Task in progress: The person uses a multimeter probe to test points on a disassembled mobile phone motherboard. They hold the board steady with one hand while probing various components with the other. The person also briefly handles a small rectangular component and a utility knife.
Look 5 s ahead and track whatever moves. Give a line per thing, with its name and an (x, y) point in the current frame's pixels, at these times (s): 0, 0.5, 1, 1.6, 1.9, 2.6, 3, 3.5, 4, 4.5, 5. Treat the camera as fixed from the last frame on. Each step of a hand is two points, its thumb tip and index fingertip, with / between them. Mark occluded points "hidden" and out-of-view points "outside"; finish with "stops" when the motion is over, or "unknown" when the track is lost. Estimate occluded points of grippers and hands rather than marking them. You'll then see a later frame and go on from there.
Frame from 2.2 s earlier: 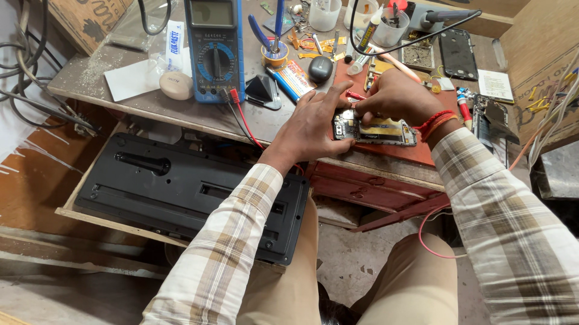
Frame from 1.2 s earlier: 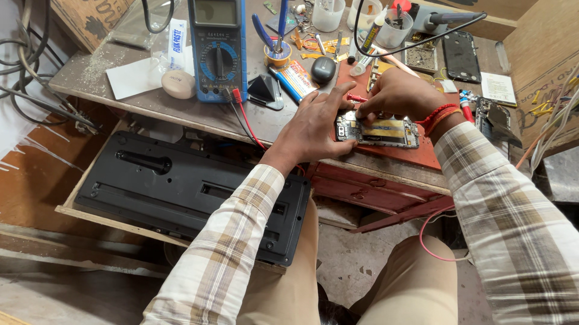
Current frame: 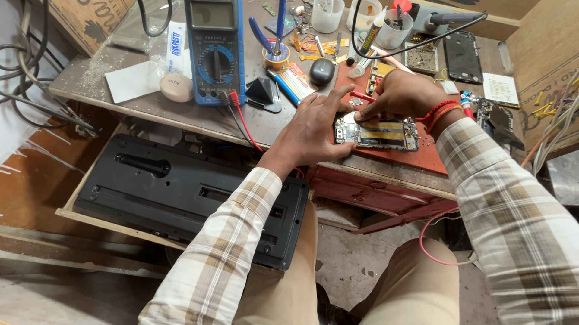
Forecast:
right hand: (355, 118)/(380, 118) (351, 120)/(372, 120) (361, 115)/(366, 118) (358, 114)/(369, 123) (361, 114)/(368, 125) (361, 112)/(366, 122) (352, 113)/(369, 124) (353, 115)/(374, 122) stops

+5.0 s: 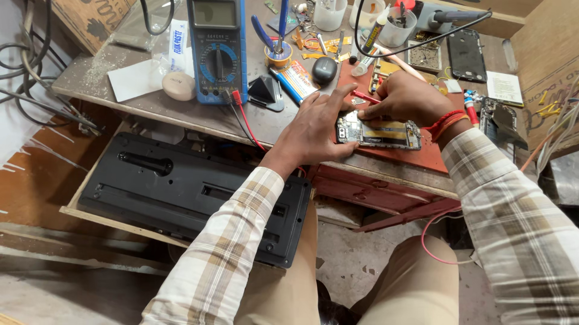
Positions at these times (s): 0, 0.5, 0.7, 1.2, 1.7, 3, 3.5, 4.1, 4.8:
red probe-like precision screwdriver: (369, 98) (370, 98) (369, 97) (370, 97) (367, 98) (367, 95) (450, 89) (424, 98) (418, 98)
right hand: (357, 117)/(378, 120) (358, 112)/(377, 120) (360, 112)/(375, 118) (359, 113)/(377, 120) (361, 115)/(380, 120) (351, 109)/(369, 112) (429, 104)/(432, 108) (400, 116)/(413, 116) (402, 119)/(419, 115)

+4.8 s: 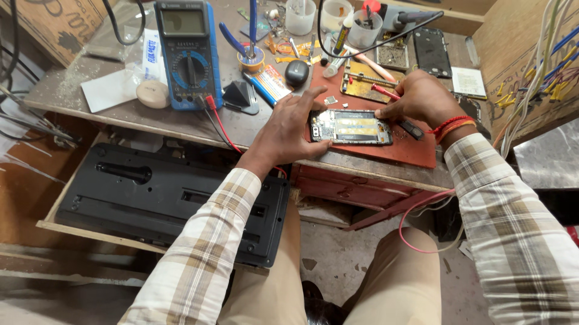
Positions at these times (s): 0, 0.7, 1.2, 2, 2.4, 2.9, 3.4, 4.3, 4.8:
red probe-like precision screwdriver: (392, 96) (392, 92) (427, 73) (439, 92) (426, 93) (414, 96) (397, 108) (398, 86) (445, 89)
left hand: (329, 144)/(325, 86) (329, 145)/(325, 85) (329, 145)/(324, 84) (325, 146)/(322, 85) (324, 146)/(319, 85) (324, 144)/(321, 84) (324, 145)/(322, 84) (326, 144)/(324, 85) (337, 123)/(337, 95)
right hand: (378, 117)/(395, 112) (382, 116)/(397, 116) (413, 66)/(411, 84) (452, 75)/(431, 93) (431, 79)/(416, 95) (398, 103)/(401, 100) (388, 118)/(392, 108) (396, 93)/(393, 96) (459, 75)/(434, 93)

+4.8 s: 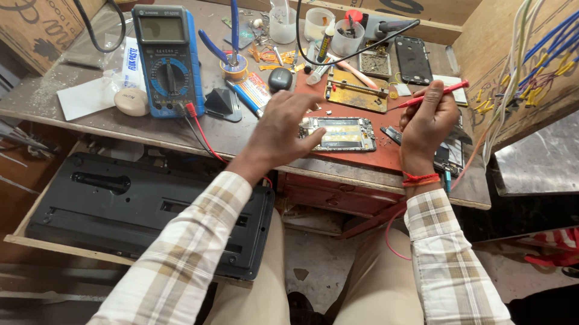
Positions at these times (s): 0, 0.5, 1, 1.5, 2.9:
red probe-like precision screwdriver: (427, 97) (405, 105) (400, 105) stops
left hand: (322, 130)/(321, 103) (363, 127)/(359, 124) (358, 130)/(359, 125) stops
right hand: (440, 82)/(417, 101) (409, 85)/(397, 110) (403, 87)/(393, 111) stops

